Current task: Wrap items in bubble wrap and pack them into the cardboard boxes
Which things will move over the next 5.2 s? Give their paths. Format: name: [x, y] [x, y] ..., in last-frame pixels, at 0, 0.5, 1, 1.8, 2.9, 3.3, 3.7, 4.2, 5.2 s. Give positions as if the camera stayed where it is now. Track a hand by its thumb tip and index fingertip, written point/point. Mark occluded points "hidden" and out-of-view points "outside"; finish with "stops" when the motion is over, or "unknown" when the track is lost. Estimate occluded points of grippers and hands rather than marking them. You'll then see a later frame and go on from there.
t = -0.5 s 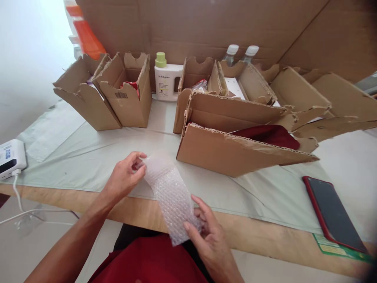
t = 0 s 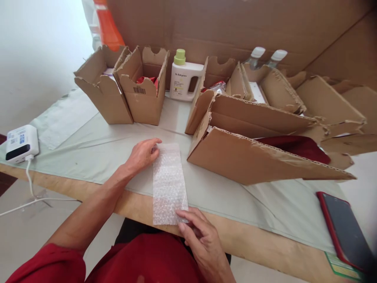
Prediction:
bubble wrap sheet: [169, 185] [168, 174] [167, 169] [167, 172] [163, 193] [185, 202] [365, 195] [241, 153] hidden
cardboard box with maroon and white packets: [259, 147] [259, 147] [259, 147] [259, 147] [259, 147] [259, 147] [259, 147] [253, 156] [248, 157]
left hand: [156, 150]/[161, 142] [152, 198]/[162, 189] [157, 180]/[163, 172] [156, 185]/[161, 176] [159, 195]/[154, 170] [174, 194]/[173, 172] [215, 157]/[238, 129] [213, 156]/[236, 157] [220, 156]/[209, 132]
right hand: [181, 221]/[173, 214] [184, 210]/[179, 196] [181, 198]/[171, 190] [178, 192]/[172, 187] [179, 204]/[171, 200] [196, 216]/[195, 194] outside [258, 151]/[256, 160] [301, 182]/[285, 176]

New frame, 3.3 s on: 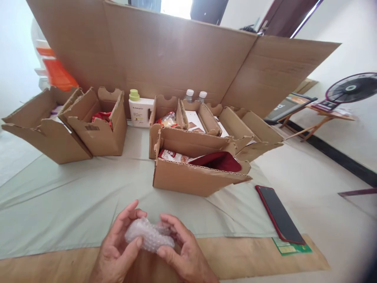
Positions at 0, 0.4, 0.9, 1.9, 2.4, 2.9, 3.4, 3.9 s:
bubble wrap sheet: [148, 235] [246, 192] [188, 172] hidden hidden hidden hidden hidden
cardboard box with maroon and white packets: [197, 165] [197, 165] [196, 171] [198, 170] [210, 158] [227, 163] [131, 173] [104, 168]
left hand: [136, 230]/[134, 204] [162, 182]/[170, 158] [162, 181]/[177, 179] [171, 178]/[162, 156] [169, 179]/[157, 147] [174, 187]/[159, 151] [105, 224]/[84, 197] [103, 233]/[75, 206]
right hand: [160, 248]/[159, 221] [261, 201]/[254, 189] [198, 167]/[200, 174] [227, 186]/[223, 182] [245, 188]/[238, 172] unknown

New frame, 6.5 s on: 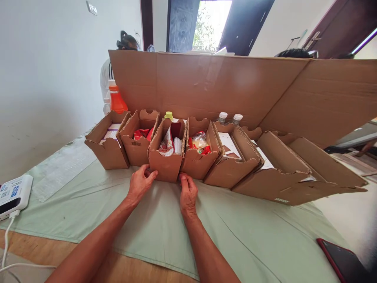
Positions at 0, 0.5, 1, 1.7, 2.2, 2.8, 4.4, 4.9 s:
cardboard box with red snack packets: [139, 138] [139, 138] [139, 138] [135, 137] [123, 176] [171, 222] [229, 192] [229, 192]
bubble wrap sheet: [64, 173] [64, 173] [64, 173] [64, 173] [64, 173] [64, 173] [64, 173] [72, 160]
left hand: [157, 171]/[153, 169] [161, 175]/[155, 164] [158, 174]/[152, 164] [156, 173]/[155, 166] [104, 214]/[101, 203] [131, 235]/[127, 207] [86, 185]/[91, 173] [55, 182]/[62, 182]
right hand: [183, 176]/[178, 175] [178, 178]/[176, 175] [195, 162]/[203, 147] [138, 145]/[138, 135] [134, 191]/[130, 195] [209, 272]/[217, 229] unknown

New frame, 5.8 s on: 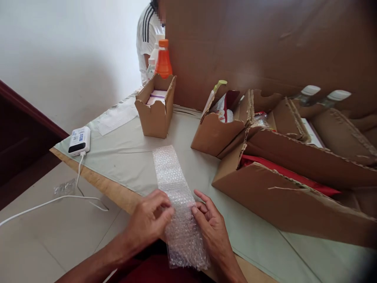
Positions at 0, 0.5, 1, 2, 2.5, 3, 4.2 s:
bubble wrap sheet: [178, 206] [190, 226] [194, 213] [193, 188] [193, 185] [191, 186] [186, 191]
left hand: [172, 211]/[173, 215] [180, 182]/[179, 174] [195, 177]/[201, 172] [177, 194]/[181, 178] [174, 204]/[180, 187] [174, 197]/[180, 189] [176, 193]/[181, 184]
right hand: [192, 204]/[193, 192] [203, 230]/[197, 224] unknown

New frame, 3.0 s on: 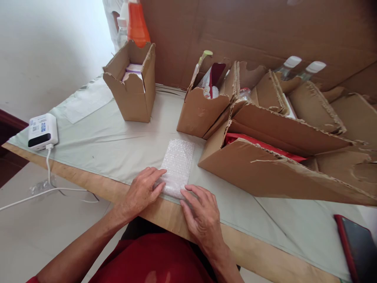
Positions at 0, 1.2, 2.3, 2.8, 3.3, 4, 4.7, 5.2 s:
cardboard box with red snack packets: [274, 160] [274, 160] [274, 160] [274, 170] [264, 178] [291, 161] [318, 189] hidden
bubble wrap sheet: [177, 168] [172, 174] [203, 212] outside [239, 149] [228, 151] stops
left hand: [161, 181]/[166, 172] [162, 176]/[167, 167] [194, 194]/[198, 167] [238, 169]/[259, 173] [226, 174]/[250, 178] [207, 165]/[205, 136] [239, 187]/[237, 169] [304, 210]/[302, 169]
right hand: [186, 197]/[180, 190] [183, 191]/[181, 178] [222, 227]/[208, 214] outside [258, 146]/[257, 152] unknown

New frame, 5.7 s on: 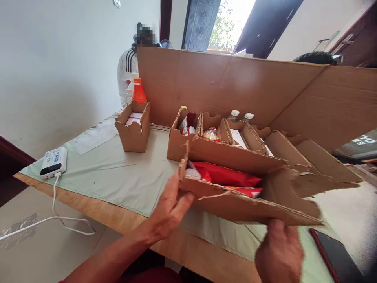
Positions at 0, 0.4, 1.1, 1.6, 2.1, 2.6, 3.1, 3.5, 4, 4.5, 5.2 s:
cardboard box with red snack packets: [239, 185] [148, 162] [129, 151] [121, 157] [135, 149] [155, 134] [156, 132] [159, 130] stops
cardboard box with white and purple cartons: [134, 127] [134, 127] [134, 127] [134, 127] [134, 127] [134, 127] [134, 127] [134, 127] [135, 121] [121, 138] [97, 164]
left hand: [192, 193]/[190, 168] [123, 179]/[124, 169] [116, 176]/[108, 166] [120, 188]/[108, 177] [142, 193]/[125, 173] [163, 165]/[154, 148] [151, 150]/[141, 134] [155, 149]/[146, 132] [140, 125]/[136, 119] [113, 139]/[112, 141] [92, 182]/[65, 173]
right hand: [268, 219]/[265, 201] [176, 168]/[176, 159] [154, 143]/[153, 138] [149, 141]/[149, 136] [155, 149]/[159, 139] [168, 161]/[164, 158] [157, 168]/[163, 153] [160, 167]/[163, 156] [161, 165]/[159, 162] [161, 166]/[159, 163] [133, 159]/[133, 145]

